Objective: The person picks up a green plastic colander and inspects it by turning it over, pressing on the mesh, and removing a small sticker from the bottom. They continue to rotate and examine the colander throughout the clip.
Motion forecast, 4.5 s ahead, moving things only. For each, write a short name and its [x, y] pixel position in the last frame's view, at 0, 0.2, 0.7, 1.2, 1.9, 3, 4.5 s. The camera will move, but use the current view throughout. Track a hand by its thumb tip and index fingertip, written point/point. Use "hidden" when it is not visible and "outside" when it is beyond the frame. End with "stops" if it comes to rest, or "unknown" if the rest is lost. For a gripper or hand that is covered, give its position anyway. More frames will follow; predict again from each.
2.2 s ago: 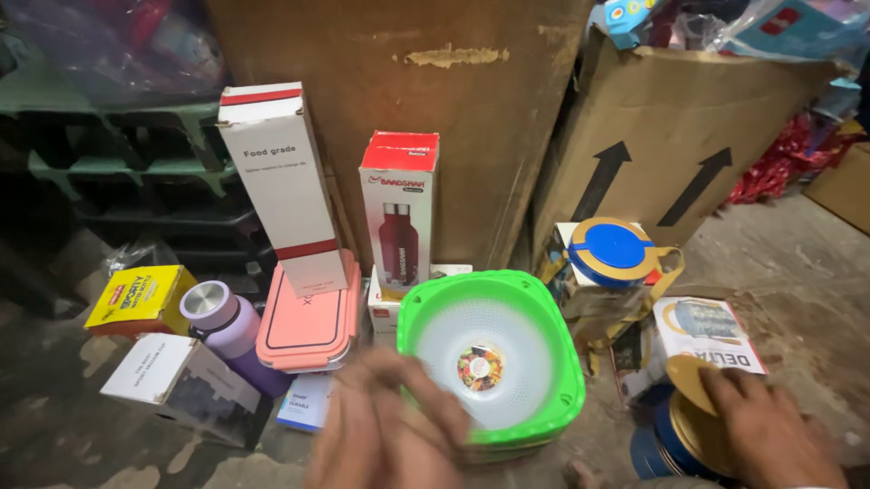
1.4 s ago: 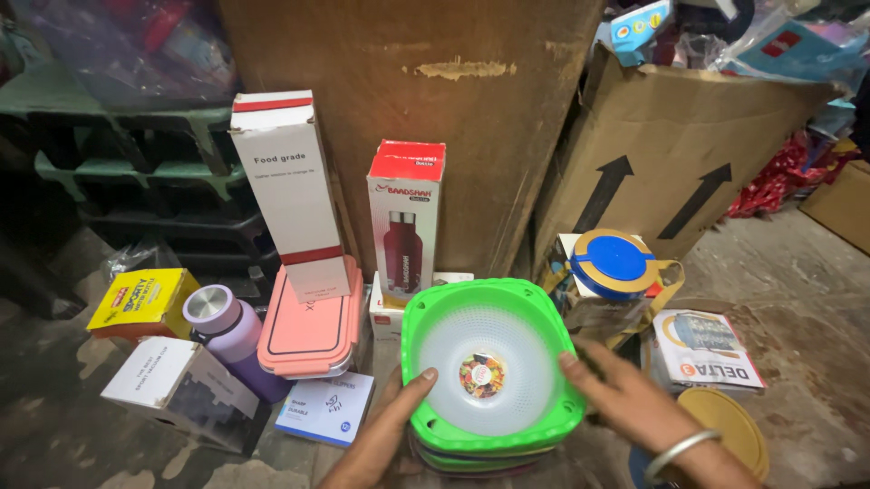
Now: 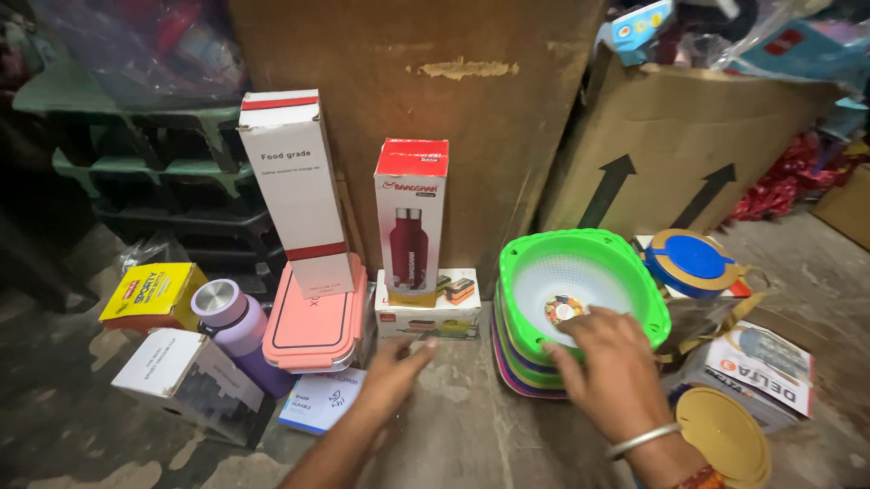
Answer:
green-rimmed plastic colander: [580, 292] [581, 294] [579, 294] [584, 266] [448, 327] [448, 315] [436, 359]
left hand: [432, 342]/[416, 340] [406, 361]/[409, 365] [390, 351]/[401, 354] [392, 345]/[420, 337] [380, 351]/[408, 337] [420, 380]/[391, 307] [376, 342]/[392, 313]
right hand: [552, 347]/[562, 328] [541, 367]/[546, 327] [557, 358]/[561, 336] [575, 349]/[572, 310] [414, 450]/[393, 376] [439, 420]/[427, 377] [469, 428]/[457, 395]

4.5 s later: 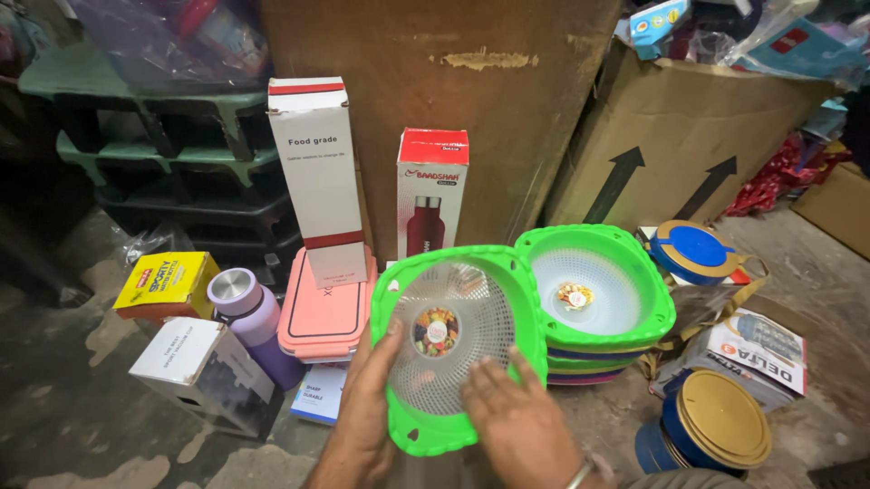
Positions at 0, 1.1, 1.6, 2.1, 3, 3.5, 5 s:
green-rimmed plastic colander: [455, 345] [435, 354] [444, 334] [418, 346] [439, 388] [441, 390] [426, 388]
left hand: [394, 330]/[406, 303] [379, 367]/[369, 341] [429, 410]/[384, 329] [349, 357]/[364, 335] [361, 348]/[385, 352] [402, 359]/[397, 375] [333, 357]/[358, 347]
right hand: [480, 415]/[467, 384] [417, 477]/[400, 416] [447, 433]/[421, 398] [448, 433]/[431, 406] [494, 350]/[489, 338] [426, 430]/[416, 389] [501, 344]/[510, 314]

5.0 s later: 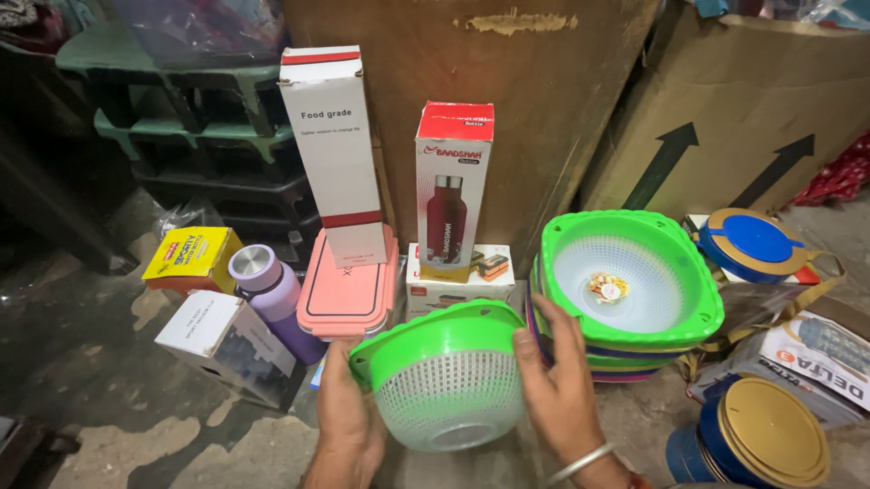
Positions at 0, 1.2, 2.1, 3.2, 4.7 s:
green-rimmed plastic colander: [443, 375] [470, 369] [464, 373] [458, 378] [467, 381]
left hand: [352, 337]/[377, 329] [423, 344]/[442, 360] [403, 336]/[435, 343] [387, 346]/[409, 354] [427, 342]/[434, 368]
right hand: [524, 335]/[536, 304] [451, 401]/[447, 374] [487, 355]/[517, 319] [496, 350]/[533, 313] [446, 408]/[447, 373]

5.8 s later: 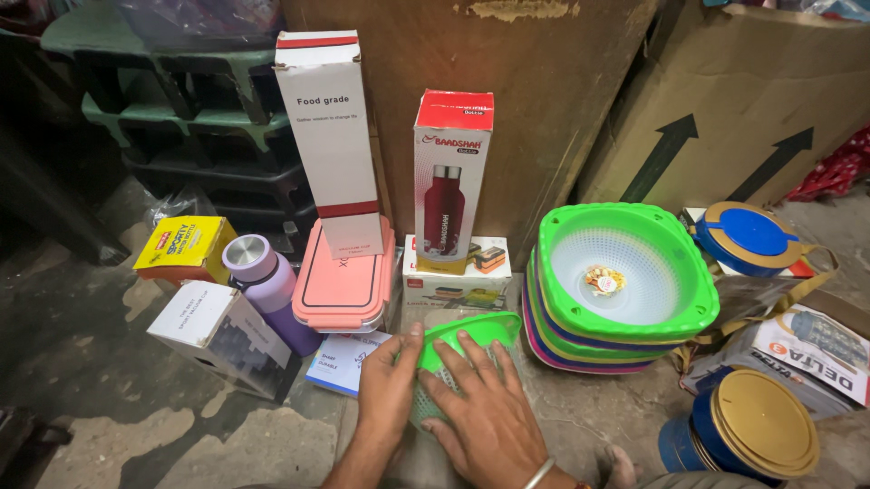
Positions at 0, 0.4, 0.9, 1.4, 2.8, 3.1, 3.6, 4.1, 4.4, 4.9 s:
green-rimmed plastic colander: [464, 367] [458, 372] [460, 371] [460, 368] [452, 353] [451, 355] [465, 358] [455, 325] [439, 314] [403, 306]
left hand: [417, 331]/[428, 353] [413, 331]/[429, 349] [415, 332]/[430, 349] [415, 334]/[420, 342] [381, 317]/[411, 334] [380, 318]/[405, 334] [374, 332]/[395, 341] [372, 316]/[381, 280] [359, 307]/[367, 272] [344, 316]/[333, 274]
right hand: [428, 427]/[424, 372] [442, 391]/[463, 338] [449, 388]/[476, 333] [432, 413]/[440, 352] [459, 359]/[493, 305] [429, 402]/[446, 332] [555, 310]/[529, 301] [481, 373]/[499, 316] [451, 434]/[433, 386] [408, 413]/[392, 375]

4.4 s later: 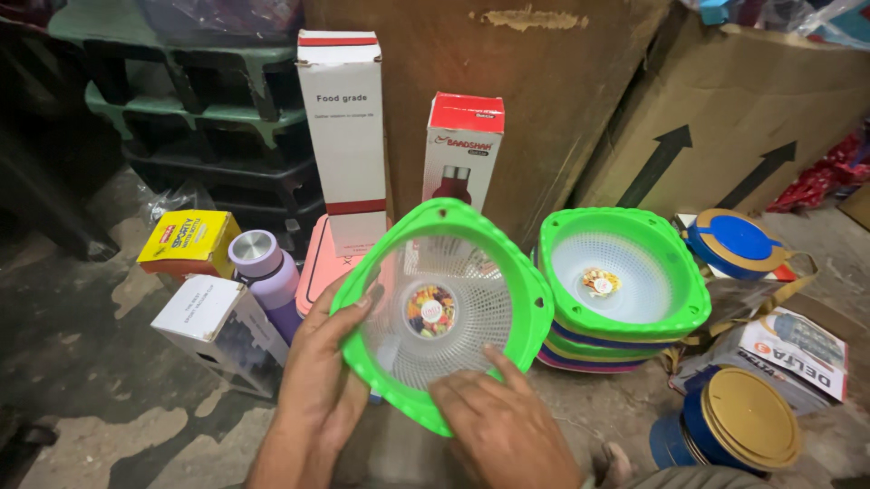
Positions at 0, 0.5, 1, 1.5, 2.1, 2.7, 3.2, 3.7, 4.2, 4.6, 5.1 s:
green-rimmed plastic colander: [443, 312] [407, 304] [441, 337] [465, 315] [473, 317] [464, 316] [460, 320] [463, 325] [434, 297] [428, 296] [435, 310]
left hand: [366, 304]/[372, 270] [349, 313]/[338, 272] [388, 335]/[382, 286] [402, 322]/[404, 278] [398, 320]/[415, 297] [383, 315]/[407, 294] [386, 317]/[399, 289] [394, 302]/[408, 272] [353, 311]/[382, 292] [311, 275]/[390, 253] [314, 266]/[352, 258]
right hand: [452, 431]/[436, 383] [412, 409]/[395, 372] [399, 453]/[392, 393] [469, 415]/[456, 385] [430, 401]/[425, 348] [426, 384]/[439, 334] [422, 363]/[454, 313] [489, 417]/[474, 389] [439, 411]/[417, 374] [473, 411]/[438, 373] [533, 320]/[496, 292]

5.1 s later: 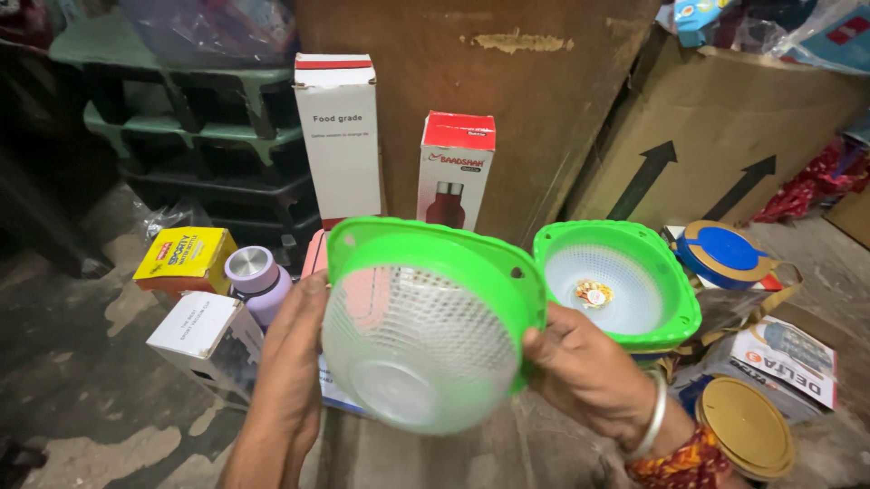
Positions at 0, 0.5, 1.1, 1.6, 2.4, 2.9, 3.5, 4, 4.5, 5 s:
green-rimmed plastic colander: [430, 323] [444, 316] [456, 335] [466, 335] [459, 337] [451, 344] [461, 353] [449, 347] [453, 326] [478, 316]
left hand: [310, 281]/[348, 272] [350, 254]/[381, 297] [400, 295]/[413, 333] [412, 297]/[428, 335] [416, 299]/[446, 315] [416, 300]/[448, 312] [403, 298]/[428, 331] [328, 281]/[382, 285] [331, 288]/[372, 285] [509, 384]/[396, 263]
right hand: [527, 332]/[490, 304] [523, 296]/[529, 260] [463, 327]/[484, 275] [430, 376]/[435, 322] [439, 359]/[442, 313] [437, 369]/[443, 306] [485, 302]/[492, 262] [527, 276]/[502, 282] [558, 316]/[518, 310] [555, 291]/[509, 292]

